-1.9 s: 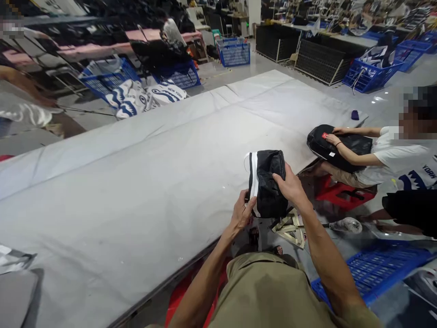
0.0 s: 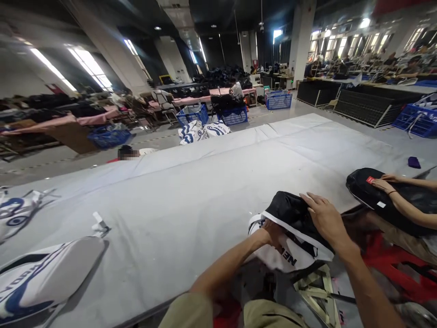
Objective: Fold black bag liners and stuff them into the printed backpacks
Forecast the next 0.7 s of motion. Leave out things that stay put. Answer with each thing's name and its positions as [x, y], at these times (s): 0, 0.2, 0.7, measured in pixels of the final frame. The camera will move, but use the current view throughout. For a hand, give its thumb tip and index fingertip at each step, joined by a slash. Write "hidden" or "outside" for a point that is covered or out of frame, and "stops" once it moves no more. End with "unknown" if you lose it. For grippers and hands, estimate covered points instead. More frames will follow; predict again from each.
white printed backpack with black lining: [292, 231] [296, 222] [298, 222]
right hand: [307, 210]/[297, 198] [290, 220]/[292, 202] [310, 221]/[304, 206]

